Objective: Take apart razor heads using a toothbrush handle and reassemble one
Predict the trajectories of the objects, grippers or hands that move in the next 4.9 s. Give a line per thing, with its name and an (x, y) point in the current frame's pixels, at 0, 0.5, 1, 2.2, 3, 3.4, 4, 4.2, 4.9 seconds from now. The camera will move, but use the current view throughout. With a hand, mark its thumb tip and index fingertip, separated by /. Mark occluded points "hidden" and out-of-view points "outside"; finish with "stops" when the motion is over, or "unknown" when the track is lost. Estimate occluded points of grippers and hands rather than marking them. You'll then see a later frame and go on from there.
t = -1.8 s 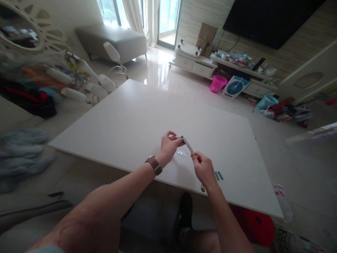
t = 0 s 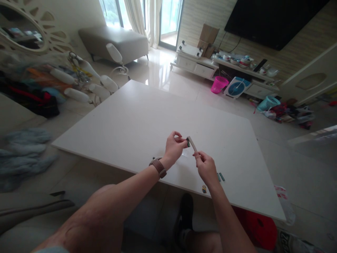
beige toothbrush: (194, 147) (193, 146) (191, 149) (199, 145) (198, 146) (195, 147) (194, 148) (193, 149) (200, 162)
left hand: (190, 141)/(182, 137) (189, 141)/(181, 137) (184, 139)/(176, 135) (187, 142)/(186, 136) (193, 142)/(188, 142) (191, 142)/(190, 142) (191, 144)/(190, 144) (189, 142)/(188, 142) (184, 141)/(183, 142)
right hand: (195, 152)/(193, 158) (194, 151)/(192, 158) (193, 155)/(192, 162) (200, 151)/(197, 157) (199, 151)/(196, 158) (196, 153)/(194, 160) (195, 153)/(194, 160) (195, 154)/(194, 161) (204, 168)/(202, 165)

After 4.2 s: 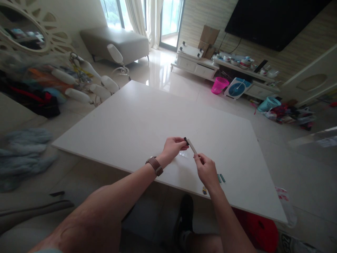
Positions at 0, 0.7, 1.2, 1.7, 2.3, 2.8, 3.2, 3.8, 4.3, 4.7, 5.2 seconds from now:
beige toothbrush: (193, 149) (200, 162) (194, 162) (197, 163) stops
green and black razor head: (186, 141) (183, 141) (185, 142) (193, 162) (222, 174) (221, 175) hidden hidden hidden hidden hidden
green and black razor head: (220, 179) (220, 179) (220, 179) (220, 179) (220, 179) (220, 177) (220, 177) (222, 177) (228, 175) (227, 173) (202, 169)
green and black razor head: (223, 179) (223, 179) (223, 179) (223, 179) (223, 179) (222, 177) (221, 177) (223, 177) (228, 175) (228, 173) (203, 168)
black and silver razor handle: (174, 160) (174, 160) (174, 160) (174, 160) (172, 158) (173, 161) (181, 164) (206, 171) (216, 176) (215, 170) (215, 170)
left hand: (189, 142)/(188, 142) (184, 141)/(183, 142) (186, 143)/(184, 142) (194, 165)/(194, 159) (160, 160)/(165, 151) (160, 163)/(163, 163) (167, 166)/(169, 167) (196, 174)/(200, 171) (209, 172)/(209, 166) (186, 158)/(189, 148) (184, 156)/(183, 148)
right hand: (195, 154)/(194, 161) (205, 169)/(202, 166) (194, 163)/(195, 161) (194, 160)/(193, 157) (220, 176)/(219, 175) (218, 180)/(222, 175) (219, 180)/(219, 178) (220, 179)/(218, 177) (223, 177)/(221, 175) (221, 175)/(220, 172) (201, 171)/(199, 169)

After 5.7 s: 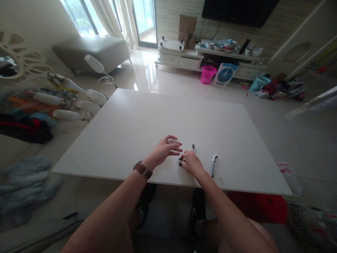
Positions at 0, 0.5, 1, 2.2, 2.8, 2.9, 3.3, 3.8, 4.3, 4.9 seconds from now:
clear plastic cartridge case: (174, 145) (177, 148) (187, 146) (187, 147) (190, 150) stops
left hand: (180, 145)/(177, 140) (177, 139)/(181, 143) (188, 140)/(192, 142) (188, 145)/(192, 143) (188, 150)/(193, 144) (188, 151)/(194, 144) (189, 151)/(195, 145) (189, 150)/(194, 144) (187, 148)/(192, 141) (189, 149)/(195, 144)
right hand: (182, 160)/(180, 161) (188, 148)/(190, 148) (193, 146)/(192, 146) (191, 146)/(190, 145) (192, 149)/(189, 147) (192, 149)/(190, 147) (191, 149)/(190, 148) (190, 149)/(190, 149) (193, 147)/(191, 146) (194, 147)/(191, 148)

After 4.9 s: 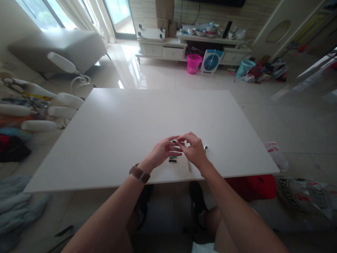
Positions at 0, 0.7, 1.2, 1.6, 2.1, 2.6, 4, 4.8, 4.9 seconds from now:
green and black razor head: (175, 141) (176, 142) (176, 142) (176, 142) (175, 141) (165, 135) (171, 138) (171, 140) (171, 141)
green and black razor head: (173, 161) (173, 161) (173, 161) (173, 161) (173, 161) (173, 161) (180, 138) (171, 144) (171, 145)
clear plastic cartridge case: (175, 145) (175, 145) (175, 146) (175, 146) (175, 145) (165, 140) (171, 142) (171, 145) (171, 145)
left hand: (174, 144)/(181, 138) (177, 140)/(179, 140) (175, 141)/(178, 141) (176, 140)/(177, 141) (175, 138)/(176, 140) (165, 133)/(167, 134) (170, 135)/(174, 136) (172, 137)/(176, 138) (173, 138)/(176, 139)
right hand: (179, 142)/(177, 143) (184, 138)/(182, 137) (183, 139)/(181, 139) (183, 140)/(181, 139) (184, 140)/(181, 139) (178, 154)/(176, 155) (182, 136)/(186, 136) (175, 143)/(174, 144) (177, 144)/(175, 145)

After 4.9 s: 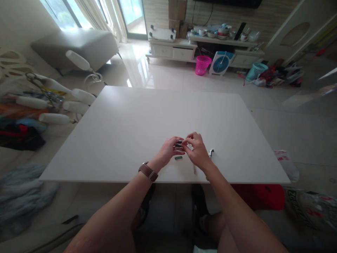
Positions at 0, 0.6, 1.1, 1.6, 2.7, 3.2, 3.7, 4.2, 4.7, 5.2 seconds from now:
green and black razor head: (179, 142) (180, 140) (180, 140) (179, 140) (178, 141) (177, 142) (175, 136) (176, 137) stops
green and black razor head: (179, 145) (182, 144) (180, 144) (178, 143) (176, 145) (176, 144) (175, 140) stops
green and black razor head: (179, 158) (179, 158) (179, 158) (179, 158) (179, 158) (177, 158) (178, 160) (189, 142) (189, 141) (180, 141)
clear plastic cartridge case: (179, 146) (180, 145) (179, 144) (178, 144) (177, 144) (177, 144) (175, 140) (176, 141) stops
left hand: (181, 139)/(184, 141) (182, 143)/(183, 139) (179, 143)/(183, 138) (179, 139)/(182, 138) (179, 139)/(180, 139) (178, 139)/(180, 137) stops
right hand: (184, 145)/(182, 146) (188, 148)/(186, 149) (182, 157)/(181, 157) (180, 157)/(179, 157) (180, 157)/(179, 156) (179, 159)/(176, 158) (180, 162)/(177, 160) (190, 141)/(191, 139) (189, 140)/(191, 137) (182, 142)/(185, 141)

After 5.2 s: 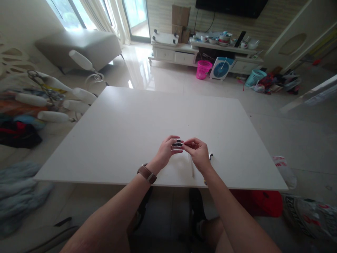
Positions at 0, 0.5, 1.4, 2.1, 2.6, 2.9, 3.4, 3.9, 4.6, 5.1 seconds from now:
green and black razor head: (177, 141) (179, 143) (182, 144) (182, 146) stops
green and black razor head: (176, 144) (178, 146) (183, 148) (182, 150) stops
green and black razor head: (180, 144) (178, 150) (184, 152) (184, 155) (182, 155) (184, 156) (183, 155) (184, 156) stops
clear plastic cartridge case: (177, 145) (178, 147) (183, 149) (183, 151) stops
left hand: (177, 141)/(180, 138) (178, 141)/(182, 141) (184, 151)/(186, 142) (185, 154)/(187, 145) (183, 156)/(187, 145) stops
right hand: (182, 145)/(185, 144) (183, 150)/(182, 147) (195, 145)/(195, 142) (193, 145)/(192, 144) (192, 146)/(190, 145) stops

